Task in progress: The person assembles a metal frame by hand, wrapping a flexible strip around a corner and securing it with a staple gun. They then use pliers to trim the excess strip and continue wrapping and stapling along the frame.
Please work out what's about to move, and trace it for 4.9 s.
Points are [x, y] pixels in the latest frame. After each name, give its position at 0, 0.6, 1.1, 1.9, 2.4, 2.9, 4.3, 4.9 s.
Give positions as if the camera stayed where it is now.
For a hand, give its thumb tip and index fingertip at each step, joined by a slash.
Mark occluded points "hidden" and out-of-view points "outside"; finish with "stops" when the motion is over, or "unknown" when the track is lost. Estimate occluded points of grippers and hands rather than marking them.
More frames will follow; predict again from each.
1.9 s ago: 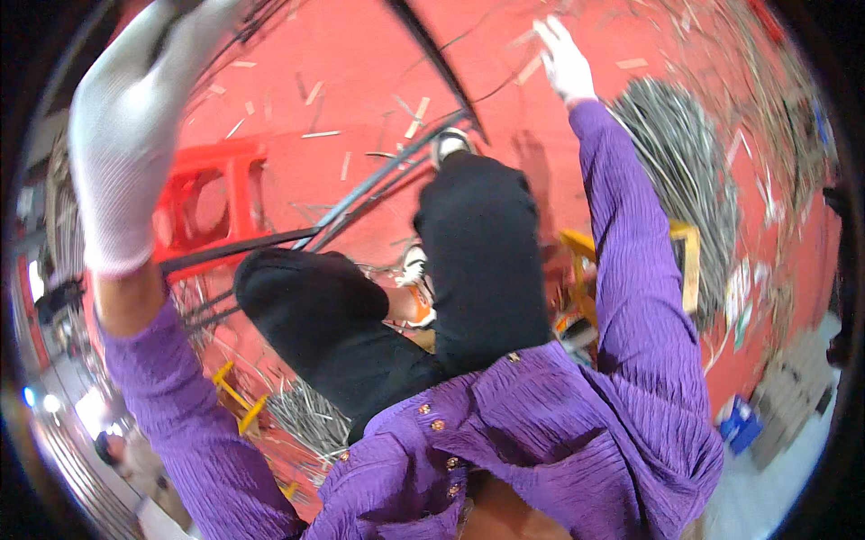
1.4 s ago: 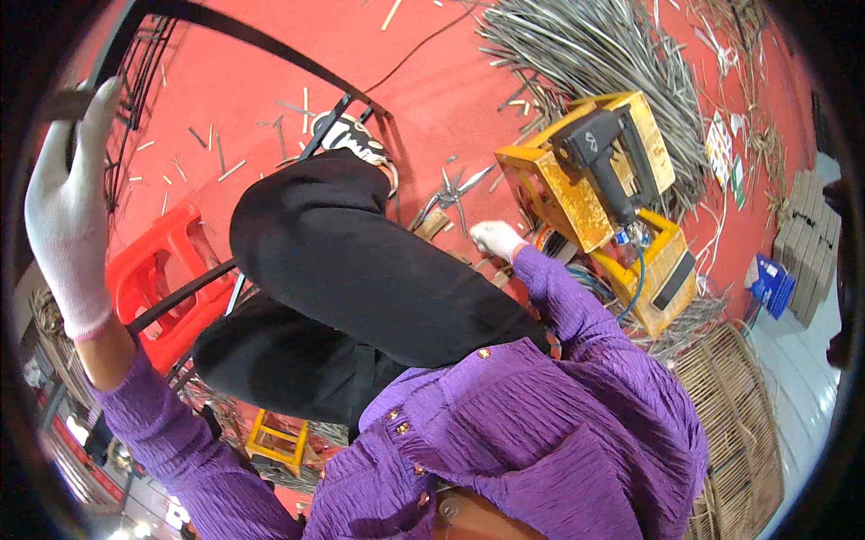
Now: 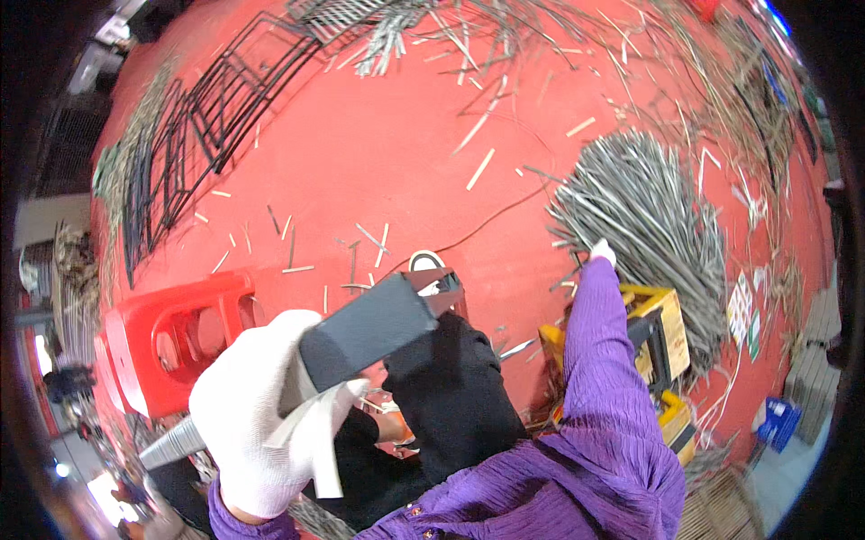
black metal frame partly wrapped in grey strip: [345, 344] [226, 422] [288, 386] [310, 366] [317, 355] [312, 353] [317, 342] [312, 356]
black staple gun: [649, 344] [649, 344] [649, 344] [649, 344] [649, 344] [637, 337] [603, 486] [645, 361]
long grey flexible strip: hidden hidden [332, 188] [376, 243] [377, 236] [358, 238] hidden hidden
left hand: [357, 384]/[311, 328] [386, 365]/[376, 337] [369, 350]/[394, 310] [330, 321]/[383, 275] [339, 304]/[382, 269] [341, 300]/[379, 266] [360, 292]/[385, 274] [344, 304]/[378, 279]
right hand: [598, 240]/[599, 246] [564, 188]/[564, 185] [319, 229]/[308, 170] [368, 213]/[366, 208] [390, 240]/[362, 227] [636, 368]/[650, 350] [632, 500]/[651, 510] [639, 316]/[662, 288]

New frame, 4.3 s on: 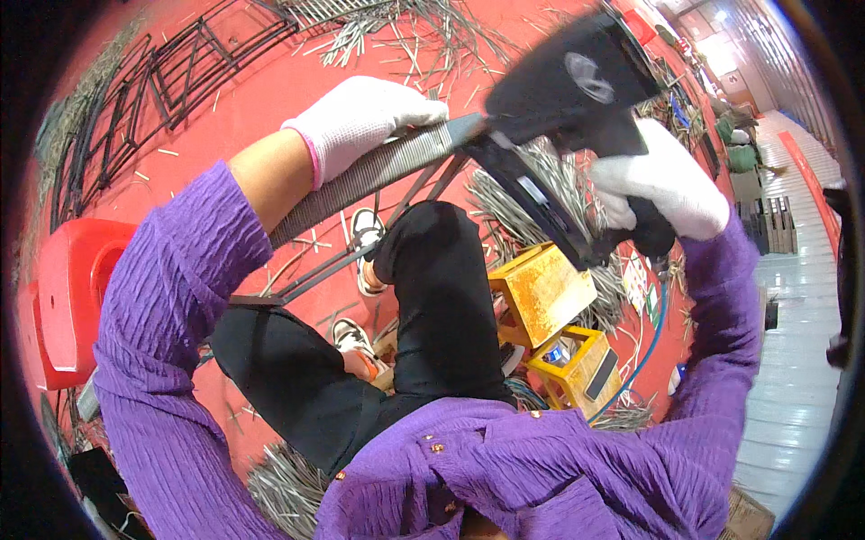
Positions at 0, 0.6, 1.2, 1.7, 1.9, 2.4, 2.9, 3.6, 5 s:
black metal frame partly wrapped in grey strip: [358, 180] [368, 175] [338, 195] [338, 196] [342, 190] [349, 195] [340, 201] [340, 194] [342, 187]
black staple gun: [581, 128] [564, 268] [584, 275] [584, 275] [584, 275] [584, 275] [584, 275] [584, 275] hidden
long grey flexible strip: hidden hidden [543, 84] [577, 149] [589, 136] [491, 79] [385, 46] [451, 74] [410, 78]
left hand: [427, 124]/[429, 128] [420, 124]/[428, 128] [431, 121]/[431, 129] [427, 124]/[433, 128] [424, 125]/[432, 128] [406, 132]/[430, 124] [414, 130]/[432, 129] [420, 125]/[427, 125] [433, 115]/[423, 126]
right hand: [600, 180]/[615, 201] [552, 240]/[567, 221] [618, 79]/[608, 85] [762, 254]/[755, 257] [758, 228]/[755, 231] [495, 14]/[485, 24] [375, 25]/[386, 40] [457, 28]/[446, 38] [467, 78]/[457, 67]

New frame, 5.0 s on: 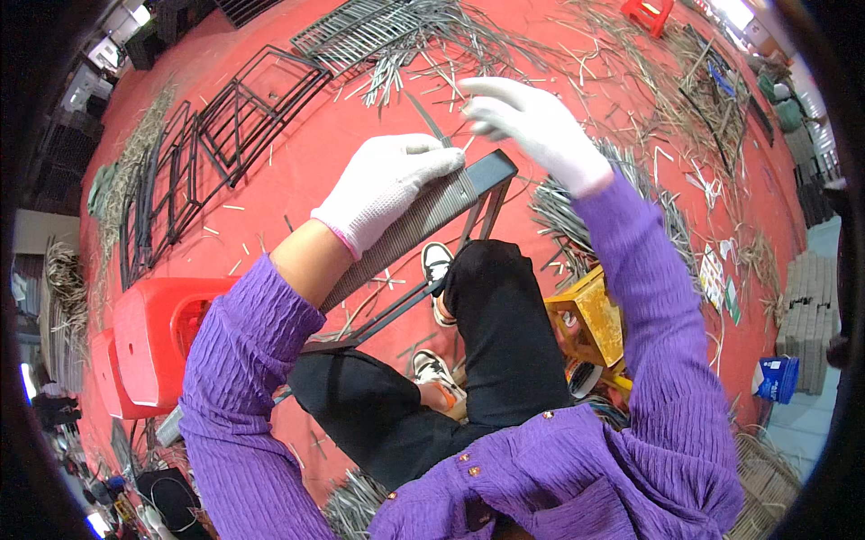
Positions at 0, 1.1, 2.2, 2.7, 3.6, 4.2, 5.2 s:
black metal frame partly wrapped in grey strip: [385, 247] [393, 242] [387, 245] [324, 270] [260, 343] [282, 385] [268, 420]
black staple gun: hidden [637, 187] [654, 229] [643, 295] [643, 303] stops
long grey flexible strip: [432, 124] [469, 178] [463, 168] [432, 158] [432, 158] [432, 158] [399, 315]
left hand: [457, 163]/[453, 173] [453, 170]/[456, 170] [447, 165]/[447, 151] [264, 355]/[229, 325] [216, 395]/[212, 388] [243, 440]/[219, 417] [383, 335]/[360, 277]
right hand: [486, 113]/[477, 102] [659, 223]/[661, 231] [651, 238]/[653, 233] [616, 294]/[640, 269] [381, 165]/[388, 112] [375, 222]/[377, 177] [389, 294]/[373, 279]

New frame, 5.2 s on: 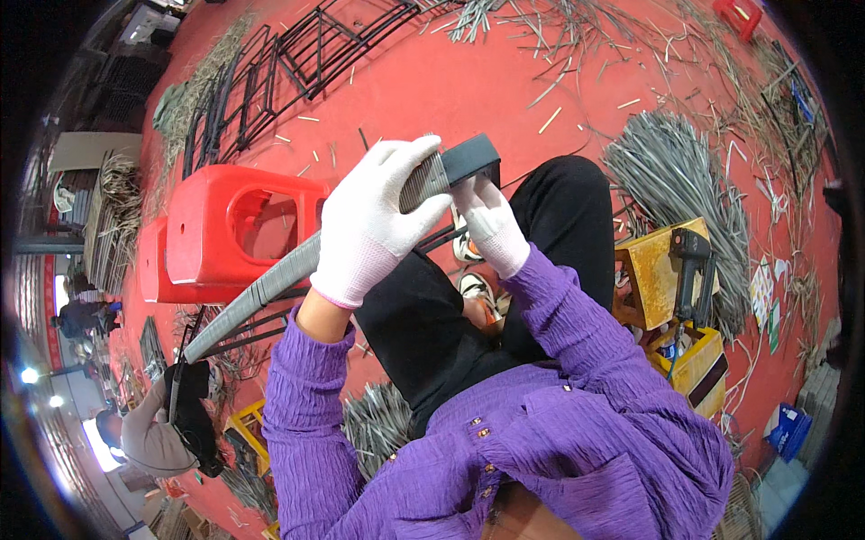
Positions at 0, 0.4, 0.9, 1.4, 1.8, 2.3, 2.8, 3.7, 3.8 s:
black metal frame partly wrapped in grey strip: [304, 259] [305, 261] [303, 261] [306, 259] [315, 255] [321, 249] [328, 241] [393, 216] [391, 217]
long grey flexible strip: [457, 209] [479, 263] [500, 281] [473, 285] [523, 261] [541, 156] [470, 66] [471, 112] [471, 121]
left hand: [439, 198]/[428, 137] [433, 199]/[419, 118] [435, 203]/[429, 126] [448, 199]/[436, 127] [441, 198]/[430, 117] [472, 200]/[414, 105] [482, 174]/[463, 142] [463, 139]/[476, 170] [457, 141]/[470, 174]
right hand: [451, 174]/[439, 163] [439, 176]/[419, 186] [447, 183]/[432, 190] [455, 194]/[445, 204] [482, 211]/[464, 220] [436, 119]/[438, 133] [577, 25]/[519, 37] [469, 100]/[454, 114] [444, 84]/[438, 98]

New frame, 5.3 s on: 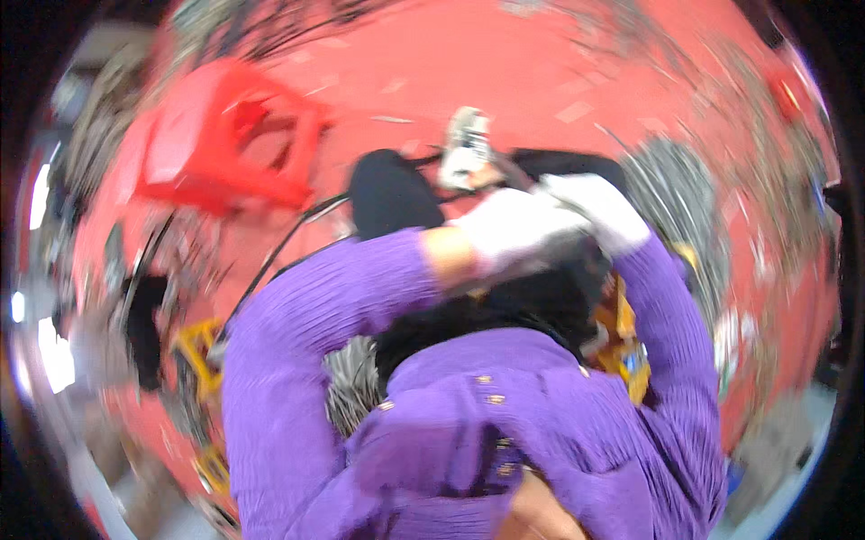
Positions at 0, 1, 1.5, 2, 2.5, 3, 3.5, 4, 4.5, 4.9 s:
black metal frame partly wrapped in grey strip: [473, 283] [474, 289] [480, 286] [475, 295] [475, 294] [468, 290] [481, 235] [409, 107] [408, 153] [433, 156]
black staple gun: hidden [677, 286] [731, 231] [635, 177] [620, 175] [689, 179] [677, 265] [671, 281] stops
metal cutting pliers: hidden hidden hidden hidden hidden hidden hidden [543, 259] [538, 270] [571, 245]
long grey flexible strip: hidden [575, 160] [584, 154] [575, 182] [575, 167] [575, 152] [507, 63] stops
left hand: [570, 245]/[571, 239] [569, 231]/[542, 241] [573, 224]/[553, 228] [575, 221]/[559, 231] [573, 219]/[561, 229] [564, 213]/[555, 221] [451, 258]/[470, 212] [395, 141]/[391, 127] [400, 170]/[396, 145] [444, 171]/[428, 148]
right hand: [551, 182]/[538, 195] [656, 301]/[668, 303] [745, 255]/[744, 273] [669, 211]/[676, 209] [660, 183]/[667, 199] [714, 198]/[700, 199] [664, 276]/[687, 272] [543, 286]/[542, 284] [512, 277]/[518, 282] [567, 259]/[566, 248]

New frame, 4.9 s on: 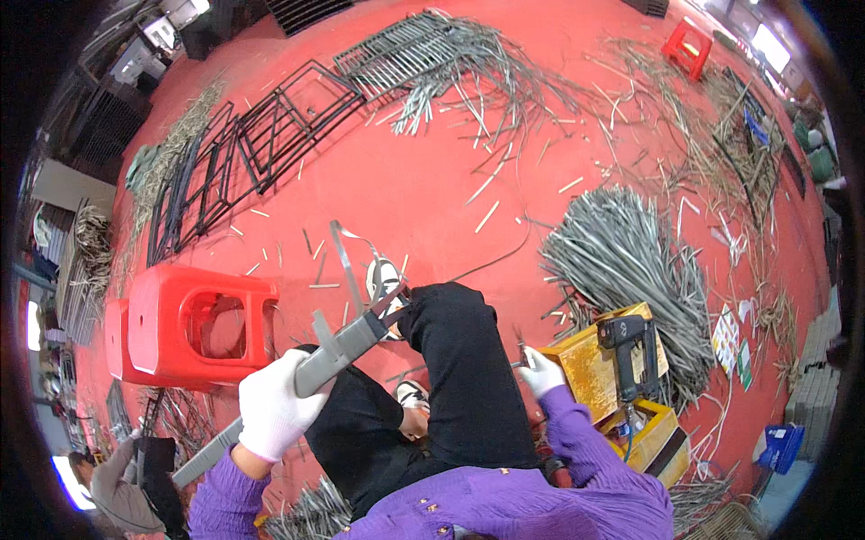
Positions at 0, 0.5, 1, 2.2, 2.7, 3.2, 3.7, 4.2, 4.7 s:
black metal frame partly wrapped in grey strip: [318, 371] [315, 372] [314, 381] [309, 391] [314, 396] [333, 415] [345, 426] stops
metal cutting pliers: [522, 351] [560, 325] [450, 297] [435, 291] [443, 298] [469, 326] [524, 316] [512, 307] [492, 318]
long grey flexible strip: [347, 263] [347, 263] [347, 263] [347, 263] [347, 263] [347, 263] [380, 271] [371, 283] [367, 282]
left hand: [331, 382]/[312, 365] [322, 300]/[335, 311] [340, 323]/[351, 328] [336, 336]/[345, 351] [346, 355]/[359, 342] [332, 334]/[351, 338] [385, 336]/[396, 348] [391, 379]/[403, 349] [383, 356]/[402, 340]
right hand: [521, 368]/[519, 355] [541, 360]/[538, 334] [489, 308]/[436, 265] [463, 296]/[408, 265] [478, 296]/[420, 273] [493, 340]/[461, 297] [550, 346]/[516, 302] [540, 331]/[504, 291] [518, 331]/[486, 305]

